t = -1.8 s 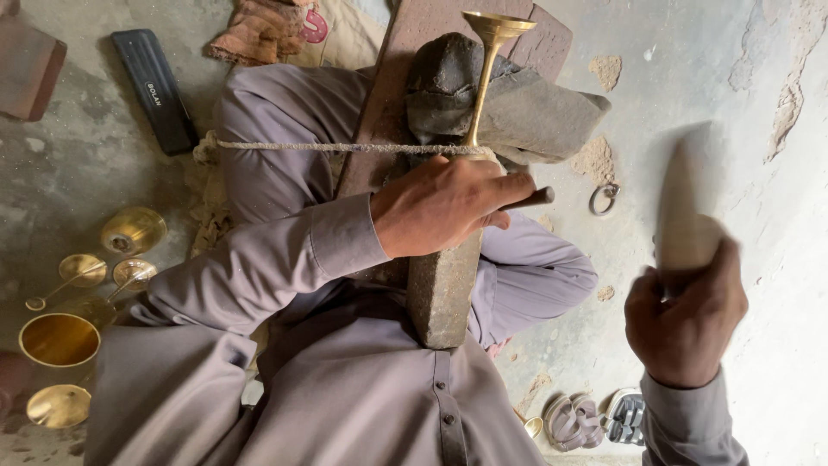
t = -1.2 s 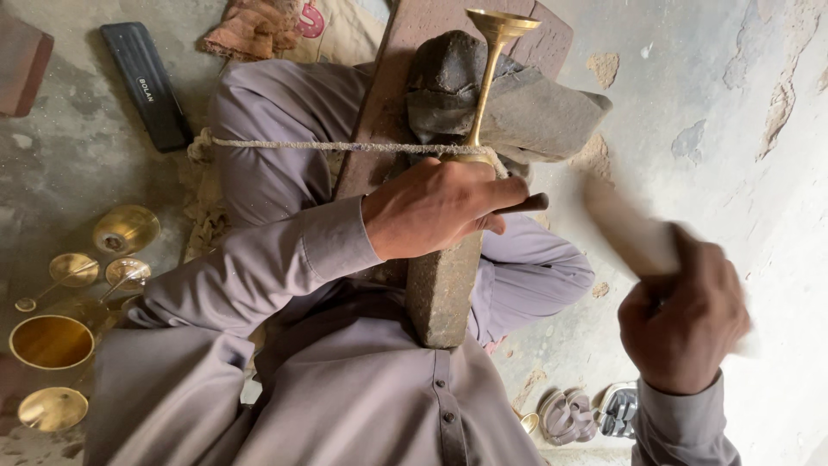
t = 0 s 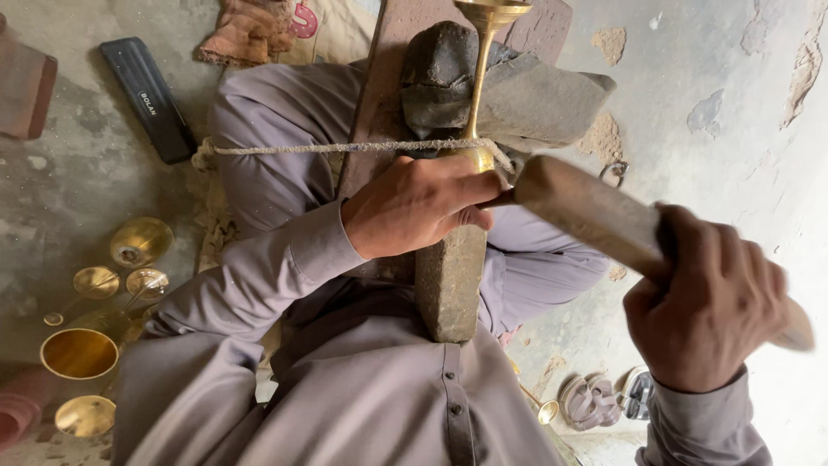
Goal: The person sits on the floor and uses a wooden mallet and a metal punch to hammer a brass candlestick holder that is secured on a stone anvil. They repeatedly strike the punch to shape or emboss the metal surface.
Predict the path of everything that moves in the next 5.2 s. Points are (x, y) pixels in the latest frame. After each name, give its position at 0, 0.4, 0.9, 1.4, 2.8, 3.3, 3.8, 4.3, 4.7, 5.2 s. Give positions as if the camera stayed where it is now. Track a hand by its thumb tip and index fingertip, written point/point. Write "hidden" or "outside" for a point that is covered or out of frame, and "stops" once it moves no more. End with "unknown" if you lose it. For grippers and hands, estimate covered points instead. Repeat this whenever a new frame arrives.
wooden mallet stick: (640, 243) (646, 255) (524, 206) (524, 193) (646, 171) (608, 201) (661, 196) (634, 214) (638, 215) (670, 199)
metal punch: (492, 201) (491, 207) (403, 179) (436, 183) (535, 160) (532, 163) (535, 168) (537, 174) (533, 176) (532, 181)
engraved long-stemmed brass goblet: (471, 129) (471, 129) (461, 127) (473, 130) (522, 143) stops
left hand: (493, 226)/(512, 188) (491, 225)/(507, 185) (427, 194)/(413, 180) (457, 206)/(448, 182) (522, 190)/(532, 152) (522, 193)/(532, 153) (525, 195)/(537, 153) (527, 202)/(543, 155) (524, 200)/(537, 158) (525, 207)/(542, 159)
right hand: (695, 245)/(692, 213) (697, 255)/(688, 228) (506, 275)/(495, 208) (503, 250)/(501, 190) (613, 219)/(631, 185) (609, 225)/(616, 188) (626, 231)/(640, 197) (641, 231)/(656, 195) (648, 230)/(663, 194) (655, 225)/(663, 193)

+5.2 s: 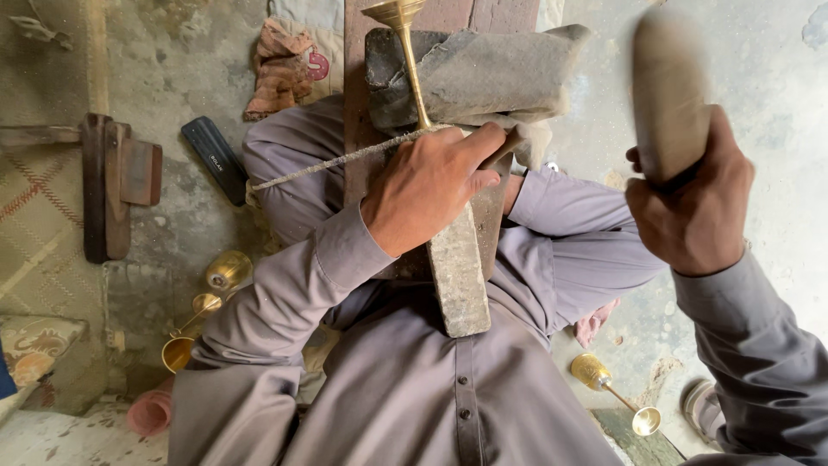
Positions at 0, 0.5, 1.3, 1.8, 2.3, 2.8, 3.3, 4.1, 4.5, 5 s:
wooden mallet stick: (670, 129) (637, 162) (668, 131) (651, 163) (641, 171) (665, 152) (643, 181) (634, 189) (633, 187) (635, 173)
metal punch: (497, 154) (497, 155) (496, 162) (493, 174) (490, 174) (484, 174) (478, 186) (465, 188) stops
left hand: (500, 181)/(497, 129) (499, 185)/(490, 142) (495, 192)/(492, 149) (494, 197)/(486, 161) (490, 199)/(489, 158) (488, 201)/(483, 163) (487, 209)/(485, 172) (477, 210)/(469, 175) (474, 212)/(466, 178) (471, 216)/(465, 185)
right hand: (665, 165)/(655, 125) (661, 170)/(643, 138) (665, 163)/(655, 131) (671, 171)/(666, 141) (668, 175)/(672, 138) (670, 170)/(666, 137) (680, 171)/(672, 158) (666, 172)/(668, 164) (654, 187)/(669, 167) (639, 172)/(657, 156)

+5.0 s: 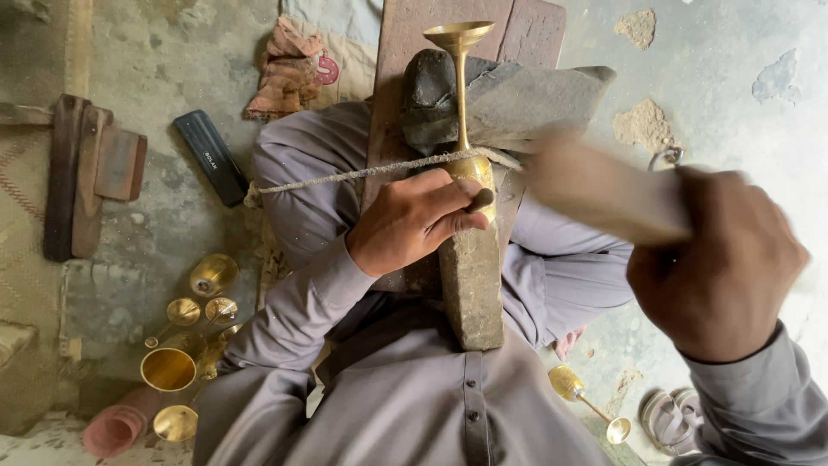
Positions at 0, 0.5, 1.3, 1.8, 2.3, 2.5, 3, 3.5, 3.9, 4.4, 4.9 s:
wooden mallet stick: (647, 205) (511, 190) (602, 192) (667, 140) (647, 172) (630, 168) (674, 140) (651, 173) (695, 151) (649, 142) (674, 155)
metal punch: (476, 202) (410, 197) (514, 156) (525, 151) (525, 155) (523, 153) (528, 150) (528, 154) (477, 168) (479, 184) (504, 162)
engraved long-stemmed brass goblet: (463, 140) (447, 141) stops
left hand: (483, 229)/(478, 198) (433, 216)/(416, 187) (521, 186)/(507, 149) (517, 179)/(514, 146) (516, 183)/(517, 151) (517, 181)/(513, 153) (516, 179)/(515, 148) (516, 184)/(520, 146) (495, 194)/(480, 156) (491, 203)/(478, 170) (511, 191)/(501, 152)
right hand: (650, 204)/(669, 191) (501, 253)/(512, 181) (561, 230)/(586, 195) (646, 198)/(665, 146) (665, 195)/(669, 146) (646, 194)/(644, 145) (650, 199)/(663, 148) (674, 194)/(674, 147) (729, 180)/(724, 146) (694, 150)/(671, 133) (683, 182)/(686, 148)

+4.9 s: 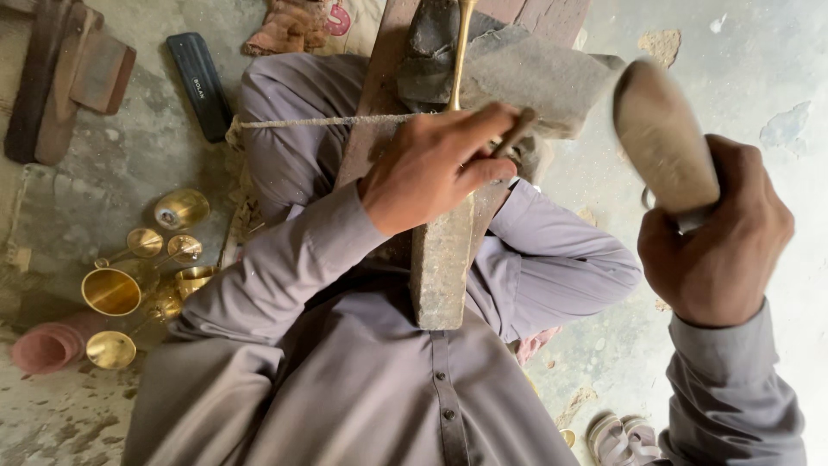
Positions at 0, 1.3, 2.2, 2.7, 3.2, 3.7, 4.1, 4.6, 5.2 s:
wooden mallet stick: (678, 158) (713, 133) (702, 153) (668, 168) (653, 180) (710, 169) (673, 204) (748, 193) (718, 197)
metal punch: (508, 138) (542, 145) (535, 157) (533, 168) (531, 174) (525, 176) (514, 181) (501, 185) (496, 184)
left hand: (509, 170)/(508, 127) (515, 175)/(533, 135) (516, 176)/(529, 146) (513, 186)/(524, 156) (508, 192)/(514, 163) (504, 199)/(515, 164) (503, 203)/(514, 168) (496, 210)/(509, 171) (492, 211)/(509, 169)
right hand: (679, 187)/(691, 152) (648, 189)/(666, 161) (647, 201)/(645, 184) (654, 195)/(665, 167) (661, 191)/(667, 171) (672, 205)/(668, 181) (676, 207)/(678, 192) (683, 215)/(683, 201) (689, 210)/(697, 204)

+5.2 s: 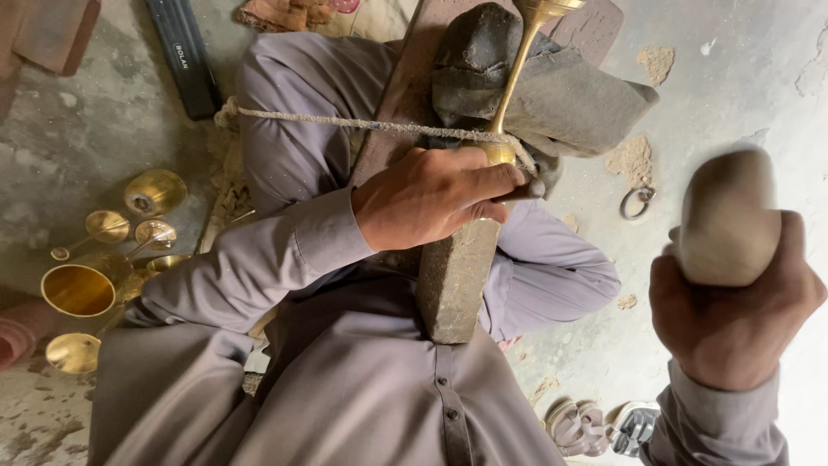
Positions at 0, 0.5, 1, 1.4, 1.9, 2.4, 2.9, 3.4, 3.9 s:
wooden mallet stick: (730, 233) (598, 216) (545, 187) (603, 232) (694, 191) (646, 189) (681, 178) (658, 184) (660, 197)
metal punch: (515, 193) (434, 124) (449, 162) (542, 147) (564, 139) (570, 135) (576, 137) (574, 135) (575, 145)
left hand: (505, 219)/(532, 179) (453, 155)/(438, 134) (462, 194)/(452, 164) (547, 187)/(552, 133) (543, 149)/(563, 123) (548, 149)/(559, 123) (544, 155)/(556, 130) (543, 155)/(551, 135) (544, 164)/(563, 135)
right hand: (699, 242)/(707, 236) (544, 263)/(566, 212) (516, 243)/(507, 193) (559, 254)/(584, 223) (619, 230)/(694, 199) (642, 223)/(669, 177) (639, 229)/(671, 180) (649, 228)/(669, 183) (669, 228)/(691, 188)

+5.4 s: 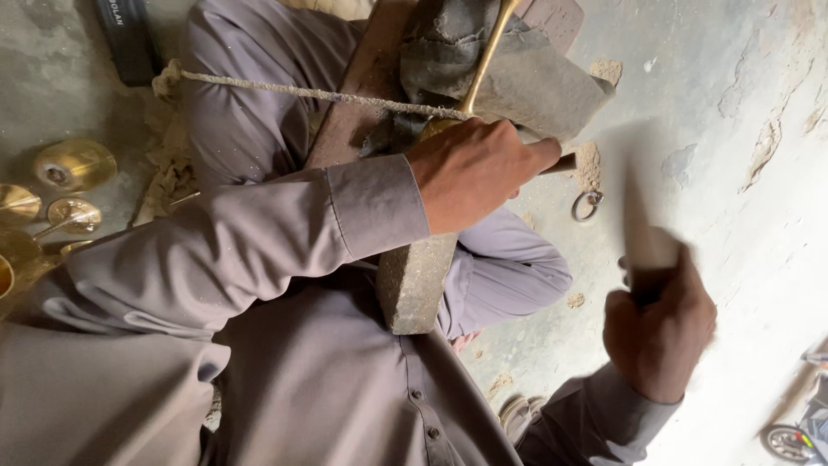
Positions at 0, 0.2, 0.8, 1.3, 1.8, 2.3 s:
wooden mallet stick: (644, 233) (714, 222) (712, 227) (690, 237) (640, 229) (718, 234)
metal punch: (552, 167) (552, 168) (555, 177) (550, 189) (547, 195) (542, 188)
left hand: (508, 167)/(529, 144) (510, 175)/(538, 149) (521, 176)/(549, 155) (525, 183)/(547, 165) (522, 209)/(540, 182) (518, 211)/(528, 185)
right hand: (634, 292)/(669, 233) (636, 283)/(672, 232) (640, 284)/(672, 243) (644, 270)/(689, 221) (646, 269)/(680, 214) (648, 273)/(687, 238)

